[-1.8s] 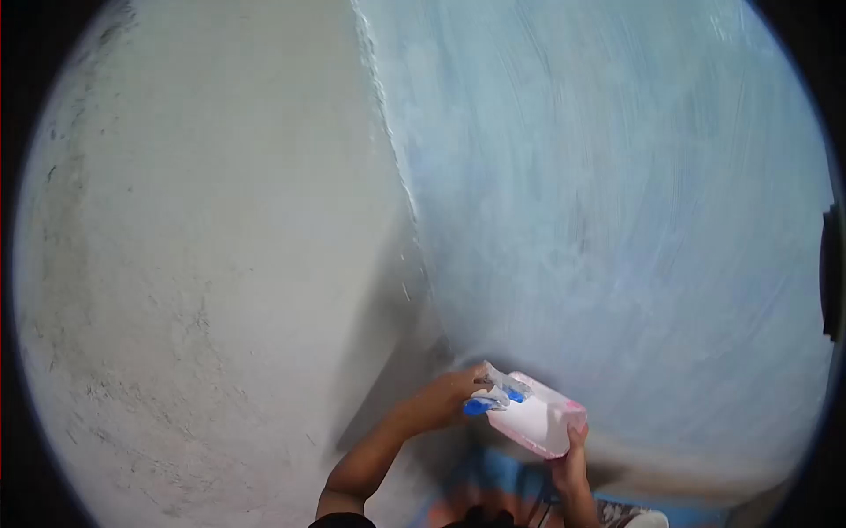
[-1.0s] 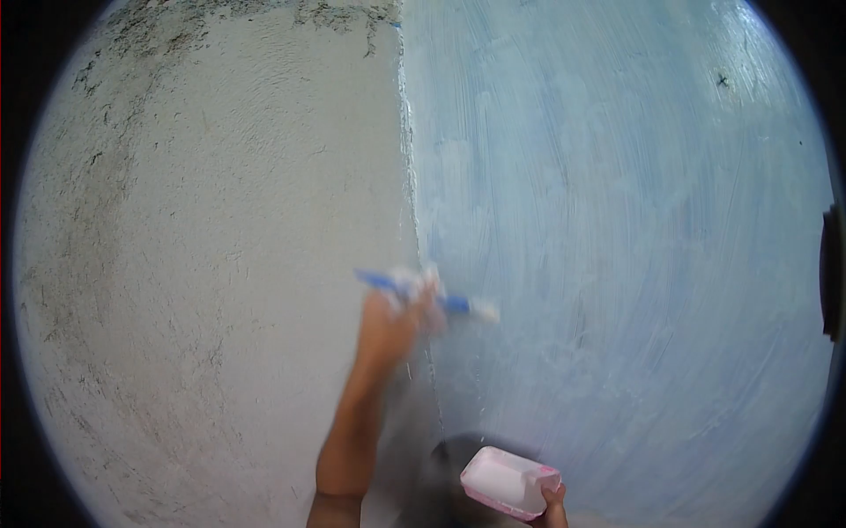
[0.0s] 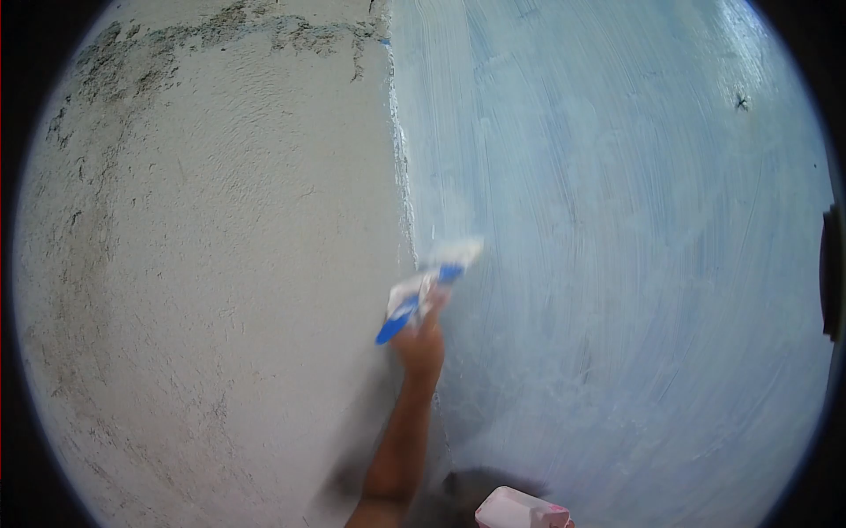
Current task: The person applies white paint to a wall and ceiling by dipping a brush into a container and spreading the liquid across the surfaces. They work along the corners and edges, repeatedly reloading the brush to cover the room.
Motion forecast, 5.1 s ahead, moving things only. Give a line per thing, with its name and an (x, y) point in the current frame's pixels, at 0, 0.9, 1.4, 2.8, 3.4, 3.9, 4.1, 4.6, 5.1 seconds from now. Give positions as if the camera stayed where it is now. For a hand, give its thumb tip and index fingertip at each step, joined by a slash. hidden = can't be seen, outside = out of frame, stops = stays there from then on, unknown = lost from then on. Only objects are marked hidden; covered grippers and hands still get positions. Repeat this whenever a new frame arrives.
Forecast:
blue paintbrush with white rag around its handle: (430, 284) (438, 240) (443, 215) (391, 25) (454, 464) (426, 278) (386, 121) (429, 346) (445, 428)
left hand: (433, 291)/(432, 292) outside (449, 231)/(446, 225) (392, 20)/(397, 26) (456, 468)/(451, 464) (432, 271)/(429, 274) (382, 107)/(389, 109) (438, 368)/(434, 357) (445, 432)/(442, 428)

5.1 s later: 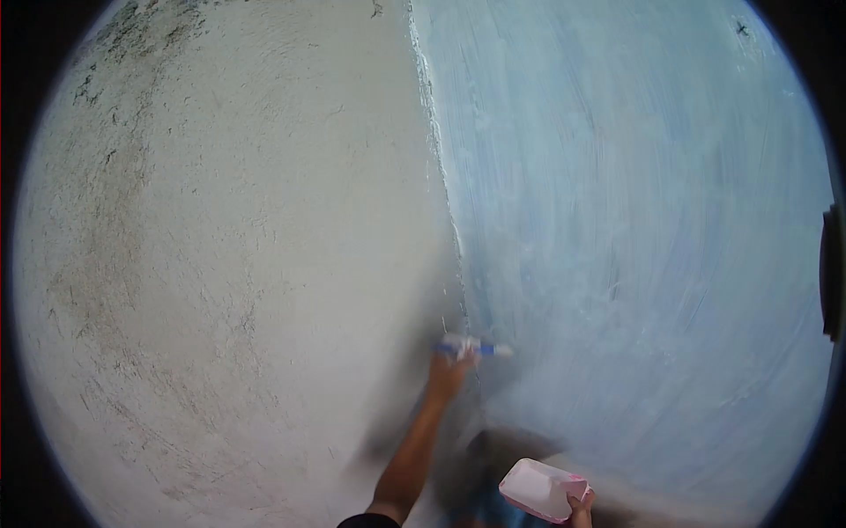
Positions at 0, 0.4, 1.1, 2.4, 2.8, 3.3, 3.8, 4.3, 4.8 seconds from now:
blue paintbrush with white rag around its handle: (473, 348) (407, 15) (489, 327) (489, 233) (483, 429) (491, 237) (482, 358) (474, 417) (481, 333)
left hand: (474, 353)/(470, 348) (399, 2)/(404, 6) (491, 342)/(487, 336) (481, 250)/(482, 241) (484, 433)/(486, 430) (496, 218)/(493, 231) (448, 26)/(453, 32) (473, 426)/(473, 426) (482, 319)/(484, 333)

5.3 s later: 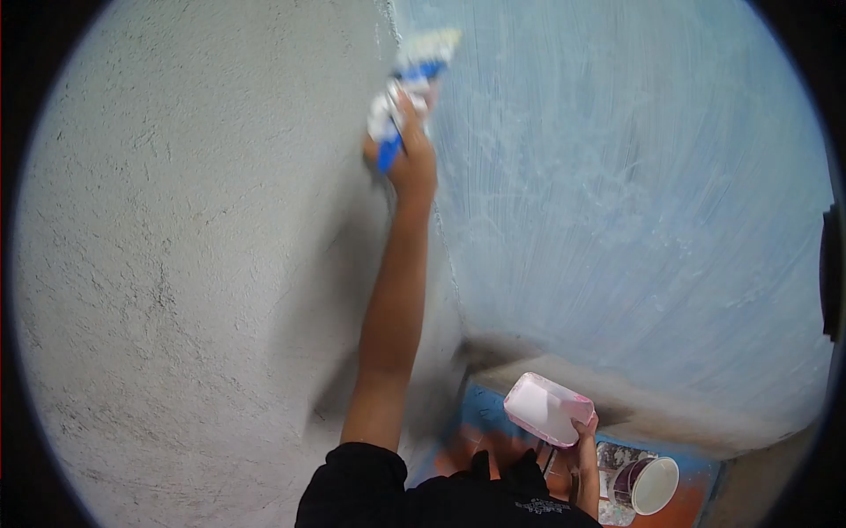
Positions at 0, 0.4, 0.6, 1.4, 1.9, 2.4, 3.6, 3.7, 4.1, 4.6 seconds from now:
blue paintbrush with white rag around its handle: (411, 95) (458, 336) (464, 336) (480, 51) (489, 356) (484, 374) (503, 375) (489, 371) (489, 383) (509, 367)
pink plastic paint container: (549, 409) (548, 409) (547, 410) (548, 409) (548, 408) (523, 399) (534, 401) (534, 397) (550, 388) (565, 369)
left hand: (407, 110)/(411, 107) (456, 339)/(457, 338) (460, 333)/(464, 337) (491, 54)/(493, 65) (489, 362)/(490, 361) (485, 381)/(487, 374) (500, 373)/(499, 370) (481, 361)/(482, 355) (468, 377)/(475, 376) (485, 370)/(499, 369)
right hand: (576, 422)/(583, 404) (573, 421)/(581, 405) (571, 419)/(580, 404) (573, 422)/(582, 404) (570, 421)/(579, 405) (550, 408)/(555, 390) (558, 412)/(564, 392) (563, 410)/(568, 389) (581, 398)/(581, 378) (597, 377)/(593, 360)

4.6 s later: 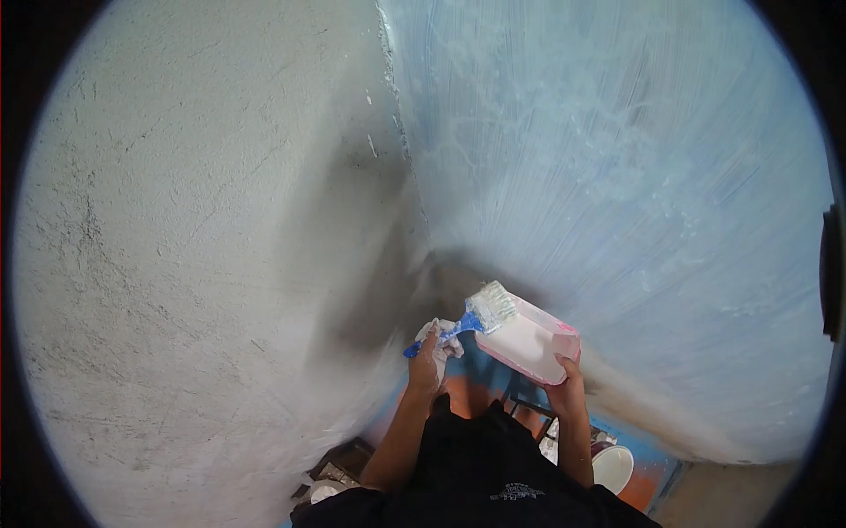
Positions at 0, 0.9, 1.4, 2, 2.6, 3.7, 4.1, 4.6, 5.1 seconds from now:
blue paintbrush with white rag around its handle: (460, 326) (453, 303) (494, 49) (491, 168) (465, 309) (487, 267) (475, 294) outside (503, 250)
pink plastic paint container: (527, 339) (555, 335) (550, 339) (563, 345) (558, 348) (572, 353) (571, 353) (560, 362) (571, 368)
left hand: (433, 325)/(450, 326) (444, 303)/(450, 303) (481, 53)/(466, 75) (470, 198)/(476, 184) (462, 311)/(464, 308) (479, 287)/(483, 281) (475, 291)/(475, 296) unknown
right hand: (560, 357)/(560, 336) (585, 352)/(585, 333) (582, 356)/(583, 335) (593, 363)/(594, 342) (591, 364)/(593, 342) (601, 372)/(604, 351) (600, 370)/(603, 350) (589, 380)/(593, 356) (598, 388)/(603, 367)

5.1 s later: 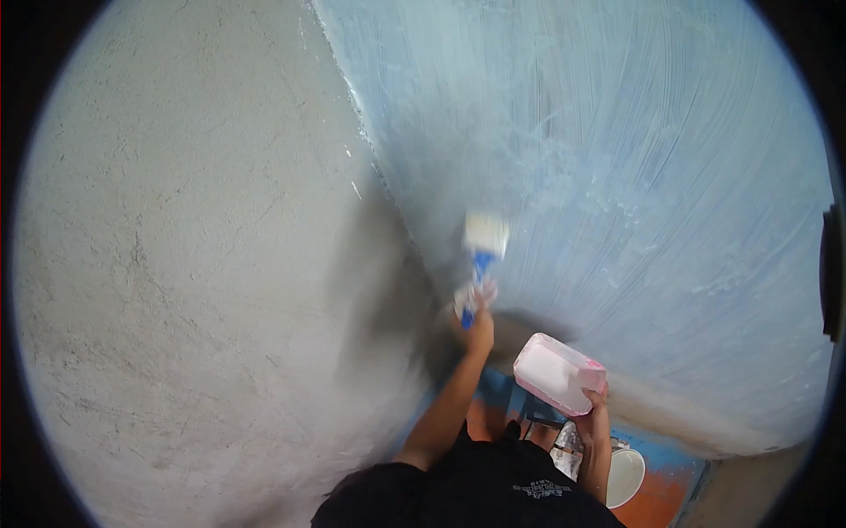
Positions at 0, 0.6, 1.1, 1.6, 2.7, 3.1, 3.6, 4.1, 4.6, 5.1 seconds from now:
blue paintbrush with white rag around its handle: (478, 269) (450, 282) (300, 18) (463, 303) hidden (384, 93) (445, 240) (463, 234) (480, 228) (451, 350)
pink plastic paint container: (559, 375) (554, 378) (530, 380) (521, 400) (518, 393) (527, 391) (529, 377) (534, 383) (539, 389) (538, 389)
left hand: (479, 295)/(477, 285) (451, 276)/(453, 285) outside (456, 320)/(456, 318) unknown
right hand: (587, 390)/(594, 371) (581, 396)/(590, 377) (556, 403)/(567, 383) (542, 424)/(557, 407) (538, 422)/(558, 401) (546, 419)/(564, 397) (551, 403)/(567, 382) unknown

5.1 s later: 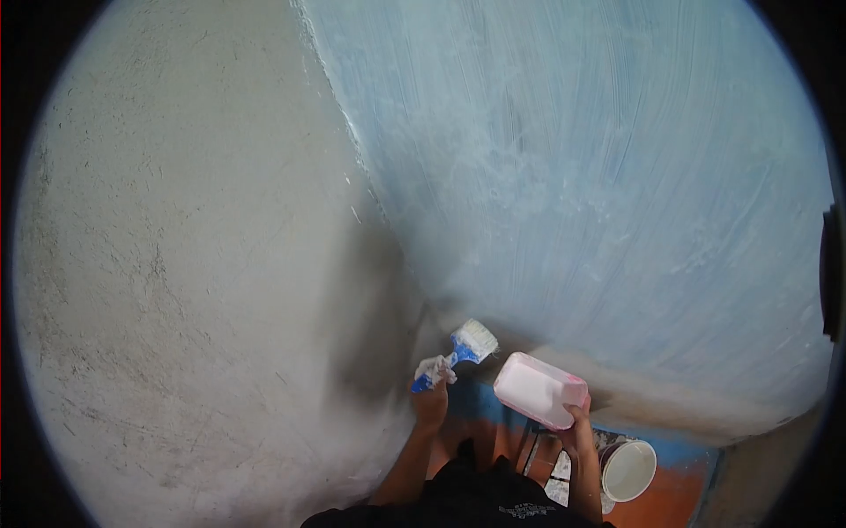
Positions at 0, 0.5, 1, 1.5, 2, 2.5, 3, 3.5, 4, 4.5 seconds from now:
blue paintbrush with white rag around its handle: (453, 358) (489, 366) (484, 347) (457, 334) (436, 323) (420, 304) (429, 281) outside hidden hidden
pink plastic paint container: (541, 391) (522, 390) (512, 376) (491, 363) (473, 351) (487, 331) (492, 323) (496, 328) (500, 329) (503, 331)
left hand: (443, 365)/(445, 362) (487, 358)/(483, 362) (484, 345)/(476, 342) (457, 326)/(452, 326) (435, 314)/(429, 318) (418, 309)/(420, 302) (411, 294)/(423, 276) outside unknown
right hand: (569, 407)/(575, 386) (552, 409)/(562, 385) (532, 396)/(547, 375) (511, 383)/(529, 363) (492, 372)/(510, 354) (505, 353)/(522, 337) (514, 349)/(530, 332) (521, 346)/(526, 334) unknown

